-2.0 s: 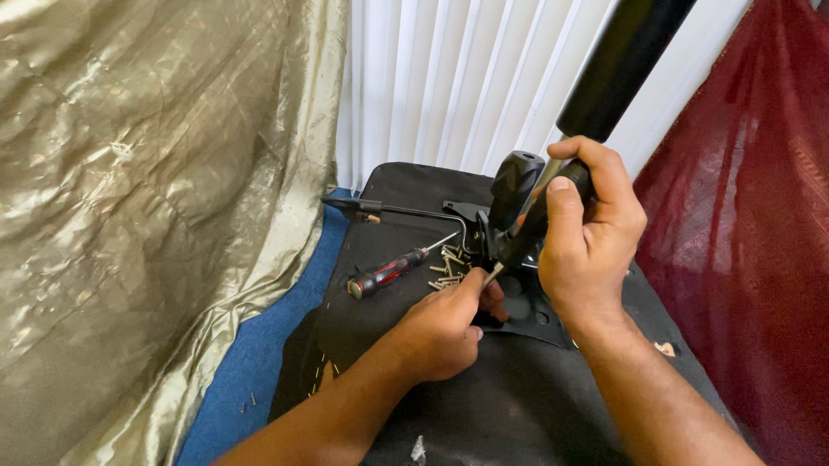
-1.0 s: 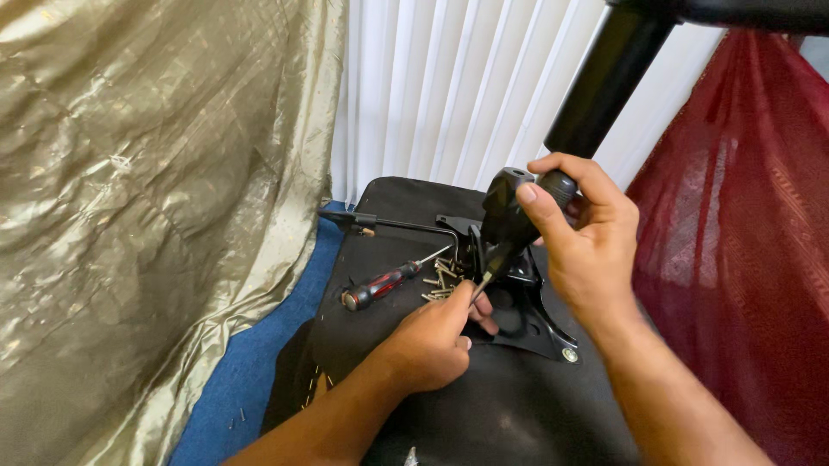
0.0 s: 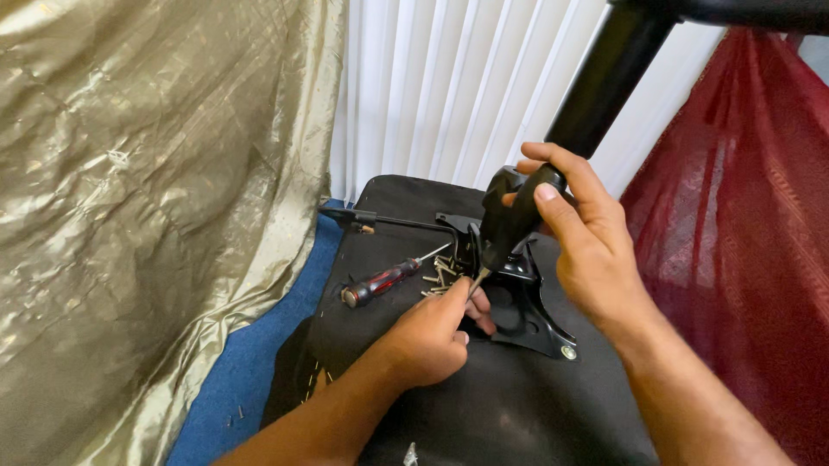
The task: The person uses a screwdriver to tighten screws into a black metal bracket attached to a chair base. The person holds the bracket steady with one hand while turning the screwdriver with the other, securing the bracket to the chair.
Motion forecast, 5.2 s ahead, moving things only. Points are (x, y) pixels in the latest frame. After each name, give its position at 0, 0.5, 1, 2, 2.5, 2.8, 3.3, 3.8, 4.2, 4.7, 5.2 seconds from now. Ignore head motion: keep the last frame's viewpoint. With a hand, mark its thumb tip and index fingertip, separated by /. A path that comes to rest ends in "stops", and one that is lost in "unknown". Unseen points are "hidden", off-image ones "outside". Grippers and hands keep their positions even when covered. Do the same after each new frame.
black-handled screwdriver: (514, 225) (519, 231) (518, 229) (531, 242) (539, 251) (545, 237) (523, 240) (507, 227) (518, 236) (525, 237) (504, 226)
left hand: (459, 339)/(480, 308) (459, 340)/(480, 308) (461, 341)/(480, 308) (477, 345)/(482, 306) (465, 339)/(477, 315) (460, 334)/(481, 301) (455, 332)/(487, 292) (450, 334)/(484, 288) (451, 332)/(488, 299) (451, 329)/(487, 299) (447, 324)/(479, 290)
right hand: (536, 192)/(528, 156) (518, 192)/(529, 162) (505, 195)/(530, 161) (556, 225)/(565, 172) (541, 221)/(574, 180) (540, 211)/(584, 154) (513, 216)/(549, 161) (499, 211)/(518, 145) (511, 203)/(543, 170) (533, 193)/(543, 166) (516, 192)/(509, 152)

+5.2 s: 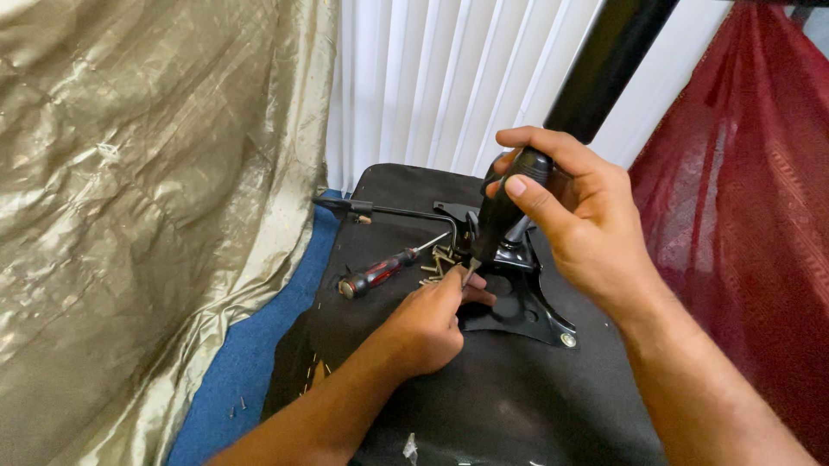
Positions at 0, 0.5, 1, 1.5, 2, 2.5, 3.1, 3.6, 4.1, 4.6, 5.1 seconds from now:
black-handled screwdriver: (500, 216) (483, 216) (517, 223) (508, 216) (504, 210) (505, 219) (494, 212) (509, 219) (511, 220) (509, 210) (504, 213)
left hand: (444, 317)/(476, 283) (451, 314)/(471, 281) (447, 316)/(471, 295) (447, 316)/(473, 299) (445, 318)/(475, 298) (446, 321)/(478, 304) (446, 321)/(476, 299) stops
right hand: (512, 181)/(504, 139) (497, 180)/(488, 135) (534, 177)/(546, 136) (500, 170)/(527, 140) (511, 189)/(521, 123) (510, 187)/(534, 136) (505, 187)/(511, 135) (522, 175)/(531, 139) (509, 188)/(533, 150) (521, 181)/(525, 132) (519, 173)/(516, 131)

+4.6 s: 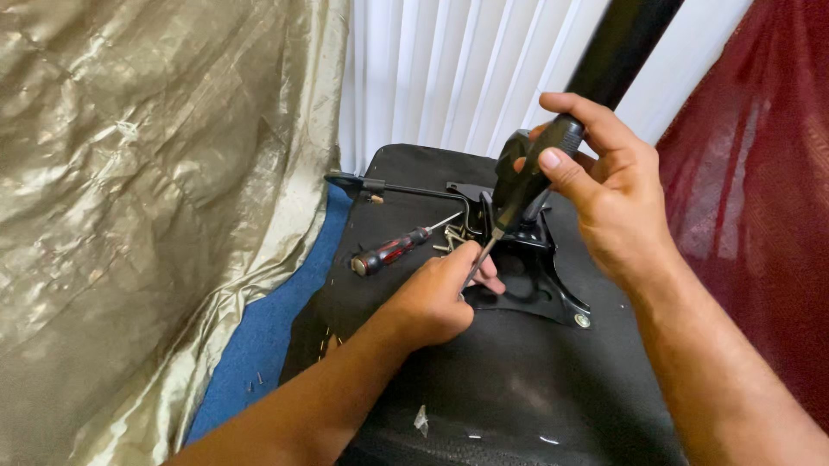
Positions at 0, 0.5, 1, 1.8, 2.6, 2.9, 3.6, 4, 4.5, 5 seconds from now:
black-handled screwdriver: (526, 185) (520, 189) (543, 196) (516, 189) (495, 184) (496, 193) (510, 189) (501, 187) (501, 188) (516, 192)
right hand: (540, 155)/(545, 103) (537, 148)/(535, 103) (536, 168)/(565, 127) (518, 137)/(539, 106) (504, 137)/(501, 95) (481, 146)/(501, 106) (493, 149)/(519, 108) (509, 183)/(500, 107) (500, 165)/(505, 106) (508, 156)/(525, 114)

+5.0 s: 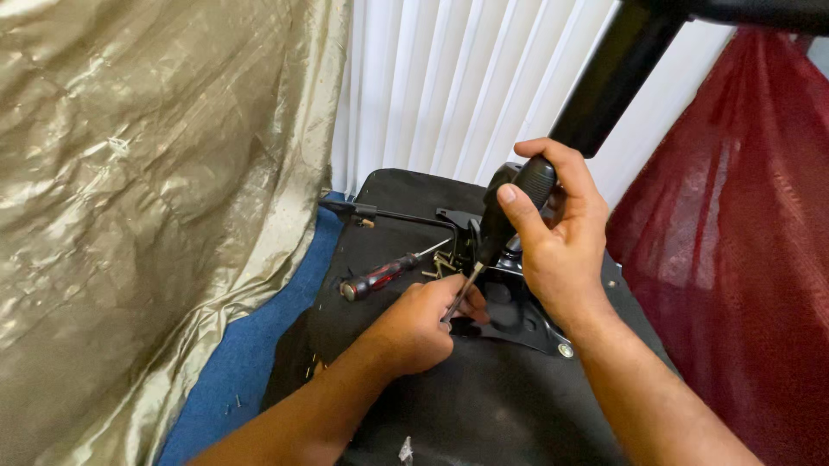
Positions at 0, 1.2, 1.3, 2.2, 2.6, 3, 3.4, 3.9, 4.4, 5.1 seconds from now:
black-handled screwdriver: (504, 224) (488, 219) (495, 219) (496, 232) (522, 233) (519, 214) (510, 202) (496, 212) (492, 216) (513, 227)
left hand: (438, 328)/(474, 308) (432, 316)/(472, 305) (434, 319)/(473, 308) (438, 327)/(475, 309) (441, 326)/(473, 312) (459, 297)/(479, 288) (454, 289)/(473, 281) (453, 300)/(465, 291) (441, 311)/(466, 300) (436, 313)/(464, 305)
right hand: (497, 190)/(513, 151) (494, 201)/(486, 142) (493, 203)/(496, 146) (486, 205)/(512, 156) (517, 212)/(537, 168) (520, 199)/(557, 131) (522, 193)/(541, 127) (504, 205)/(513, 137) (490, 212)/(500, 141) (512, 196)/(529, 159)

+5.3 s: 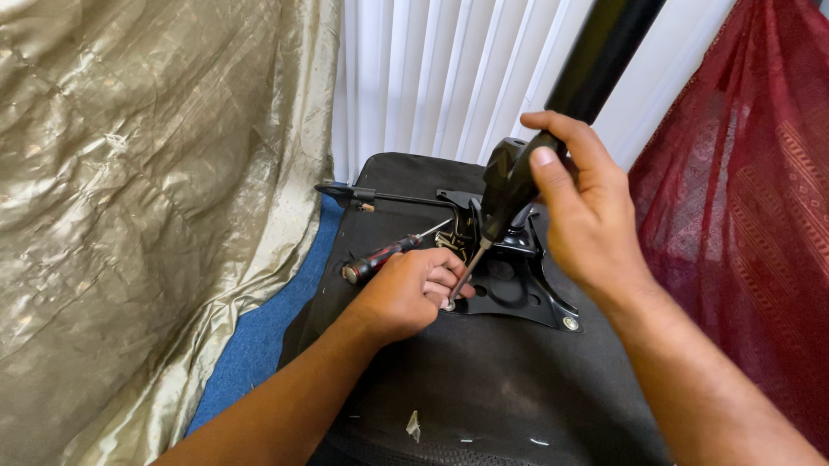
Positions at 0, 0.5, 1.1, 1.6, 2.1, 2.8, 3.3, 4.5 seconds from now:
black-handled screwdriver: (512, 198) (505, 199) (506, 196) (482, 192) (484, 196) (500, 202) (507, 208) (485, 199)
left hand: (439, 295)/(465, 283) (441, 302)/(466, 285) (447, 304)/(463, 287) (443, 308)/(465, 280) (442, 307)/(467, 284) (463, 313)/(476, 283) (461, 307)/(477, 290) (447, 308)/(473, 282)
right hand: (532, 154)/(524, 121) (498, 153)/(513, 127) (504, 159)/(512, 121) (493, 157)/(486, 99) (468, 165)/(487, 122) (492, 161)/(513, 126) (507, 168)/(526, 133) (486, 162)/(495, 110)

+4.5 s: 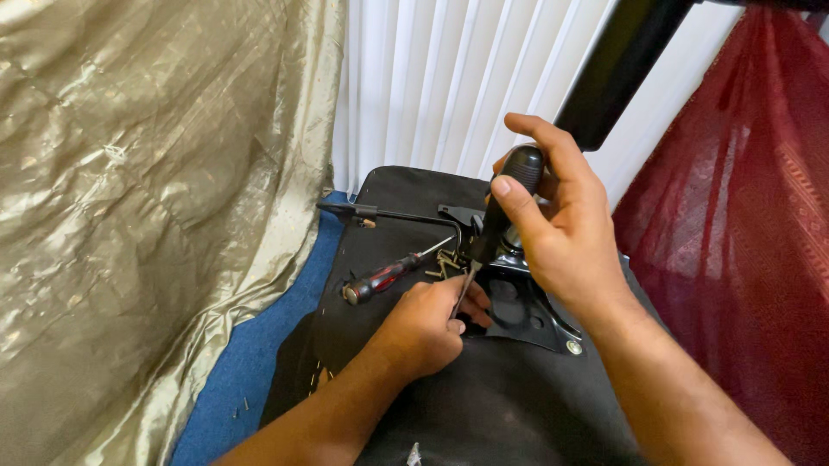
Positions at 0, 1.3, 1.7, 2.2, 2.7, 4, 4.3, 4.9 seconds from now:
left hand: (452, 326)/(479, 300) (445, 326)/(479, 302) (446, 324)/(479, 302) (441, 325)/(478, 305) (438, 329)/(482, 306) (432, 326)/(478, 304) stops
right hand: (496, 183)/(505, 131) (511, 183)/(501, 129) (491, 175)/(510, 141) (499, 186)/(509, 140) (504, 207)/(518, 139) (511, 176)/(524, 154) (524, 178)/(514, 136) (513, 191)/(500, 138)

